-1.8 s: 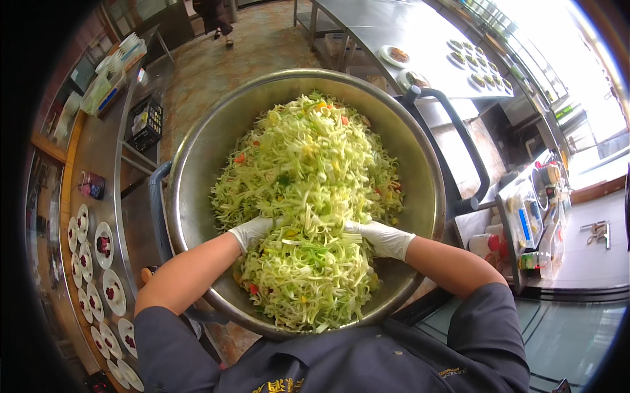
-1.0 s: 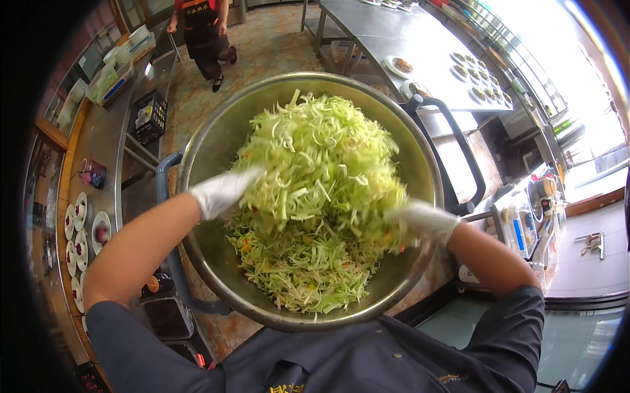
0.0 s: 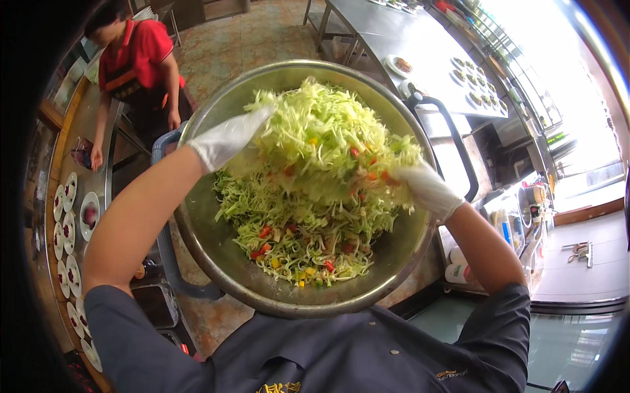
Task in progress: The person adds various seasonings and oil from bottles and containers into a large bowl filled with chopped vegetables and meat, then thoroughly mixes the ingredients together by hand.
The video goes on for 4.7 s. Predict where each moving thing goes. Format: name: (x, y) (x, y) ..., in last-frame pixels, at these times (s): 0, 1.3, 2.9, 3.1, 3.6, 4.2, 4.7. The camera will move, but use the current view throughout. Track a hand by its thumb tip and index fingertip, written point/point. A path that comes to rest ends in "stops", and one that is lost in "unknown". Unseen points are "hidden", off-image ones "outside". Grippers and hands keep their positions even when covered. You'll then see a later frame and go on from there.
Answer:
shredded vegetable and meat mixture: (315, 172) (326, 165) (306, 184) (308, 188) (315, 182) (306, 196) (320, 180)
left hand: (272, 118)/(271, 126) (270, 135)/(263, 125) (265, 189)/(267, 195) (281, 197)/(286, 202) (313, 163)/(314, 148) (280, 175)/(285, 179) (331, 130)/(325, 126)
right hand: (386, 169)/(382, 167) (382, 189)/(378, 186) (357, 202)/(351, 203) (342, 208)/(330, 207) (363, 153)/(362, 146) (350, 179)/(340, 182) (373, 138)/(368, 127)

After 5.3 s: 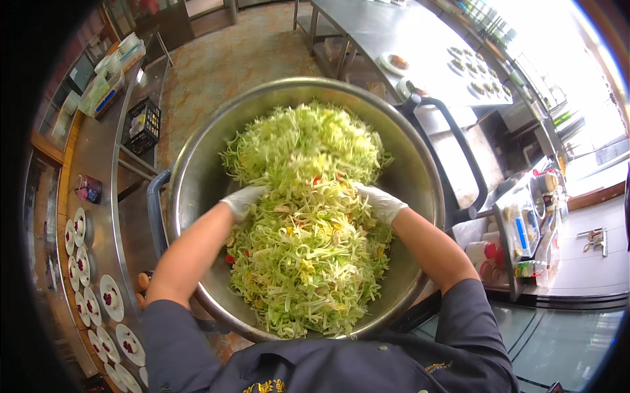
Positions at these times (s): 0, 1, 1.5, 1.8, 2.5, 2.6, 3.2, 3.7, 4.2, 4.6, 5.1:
shredded vegetable and meat mixture: (308, 216) (315, 213) (307, 217) (317, 204) (311, 215) (307, 217) (310, 210) (307, 223) (310, 222) (311, 216) (313, 217)
left hand: (266, 190)/(269, 194) (272, 163)/(270, 172) (287, 183)/(291, 180) (310, 163)/(311, 150) (300, 154)/(297, 144) (294, 160)/(299, 159) (311, 135)/(314, 126) (311, 237)/(319, 199) (278, 228)/(265, 200) (317, 206)/(326, 166) (295, 165)/(286, 134)
right hand: (351, 183)/(344, 189) (386, 173)/(381, 166) (339, 180)/(331, 173) (363, 157)/(351, 159) (342, 159)/(334, 156) (332, 166)/(321, 167) (355, 128)/(349, 120) (330, 247)/(331, 189) (352, 233)/(365, 200) (348, 200)/(340, 181) (338, 188)/(368, 151)

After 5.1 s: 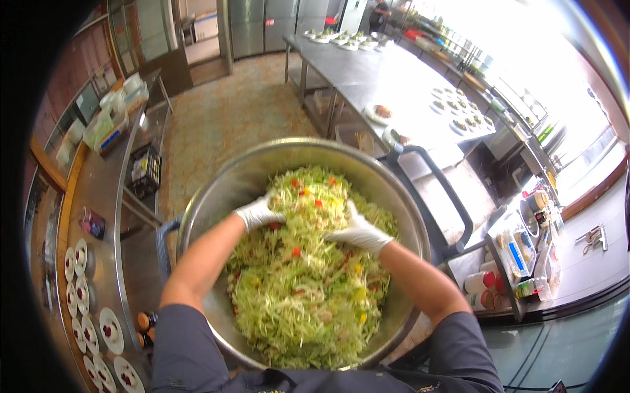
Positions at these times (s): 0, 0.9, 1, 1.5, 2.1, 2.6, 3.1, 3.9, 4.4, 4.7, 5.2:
shredded vegetable and meat mixture: (308, 265) (306, 266) (306, 266) (307, 248) (303, 271) (299, 275) (304, 268) (302, 264) (299, 266) (305, 254) (303, 258)
left hand: (289, 219)/(280, 191) (281, 204)/(267, 178) (303, 207)/(292, 189) (299, 173)/(295, 180) (282, 261)/(274, 238) (262, 238)/(245, 213) (302, 285)/(299, 256) (244, 291)/(231, 281) (287, 288)/(292, 270) (290, 241)/(297, 211) (255, 280)/(252, 255)
right hand: (329, 238)/(355, 202) (339, 212)/(354, 185) (322, 210)/(334, 184) (339, 177)/(328, 188) (326, 260)/(322, 259) (365, 242)/(364, 232) (327, 281)/(319, 265) (360, 280)/(365, 283) (320, 294)/(316, 282) (351, 245)/(348, 221) (354, 297)/(365, 281)

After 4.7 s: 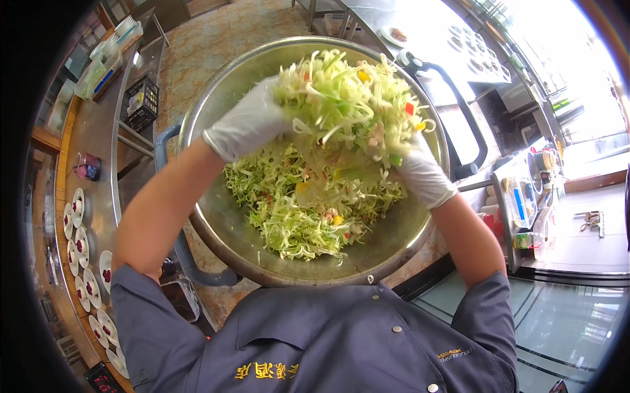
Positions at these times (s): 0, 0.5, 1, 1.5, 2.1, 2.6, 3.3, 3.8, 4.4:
shredded vegetable and meat mixture: (327, 142) (319, 156) (316, 158) (323, 151) (319, 158) (336, 155) (312, 160) (326, 151) (315, 157)
left hand: (315, 121)/(323, 94) (264, 179)/(260, 156) (306, 197)/(312, 188) (309, 115)/(316, 78) (298, 173)/(308, 173) (338, 134)/(353, 80) (293, 173)/(302, 173) (314, 151)/(321, 131) (255, 141)/(247, 145)
right hand: (377, 137)/(373, 115) (371, 202)/(380, 189) (332, 208)/(323, 197) (378, 152)/(380, 108) (357, 169)/(348, 176) (388, 134)/(382, 103) (347, 160)/(340, 168) (366, 147)/(356, 137) (374, 154)/(381, 151)

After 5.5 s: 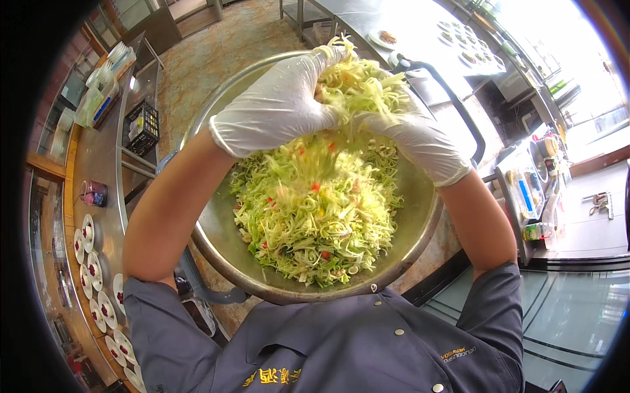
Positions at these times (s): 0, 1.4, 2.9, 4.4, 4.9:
shredded vegetable and meat mixture: (323, 177) (322, 152) (315, 150) (314, 169) (315, 176)
left hand: (342, 116)/(343, 60) (331, 149)/(336, 82) (324, 118)/(336, 78) (286, 175)/(316, 139) (300, 144)/(302, 110)
right hand: (365, 116)/(351, 85) (370, 114)/(351, 74) (355, 82)/(351, 66) (380, 137)/(357, 104) (354, 190)/(354, 145)

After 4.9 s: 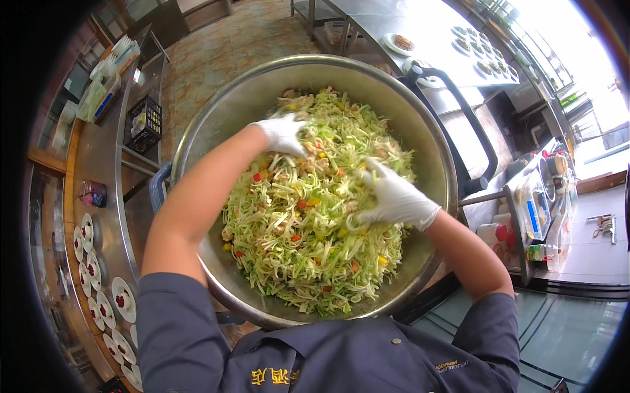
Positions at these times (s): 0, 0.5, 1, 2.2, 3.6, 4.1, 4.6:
shredded vegetable and meat mixture: (317, 201) (314, 199) (318, 189) (314, 201) (314, 190) (322, 188) (313, 200)
left hand: (302, 166)/(305, 125) (296, 192)/(293, 151) (297, 109)/(298, 106) (265, 175)/(253, 169) (306, 188)/(311, 173) (314, 116)/(283, 81) (294, 216)/(302, 221)
right hand: (358, 220)/(360, 169) (336, 187)/(339, 153) (381, 116)/(381, 110) (380, 187)/(372, 186) (352, 195)/(340, 187) (384, 127)/(377, 122) (336, 228)/(328, 228)

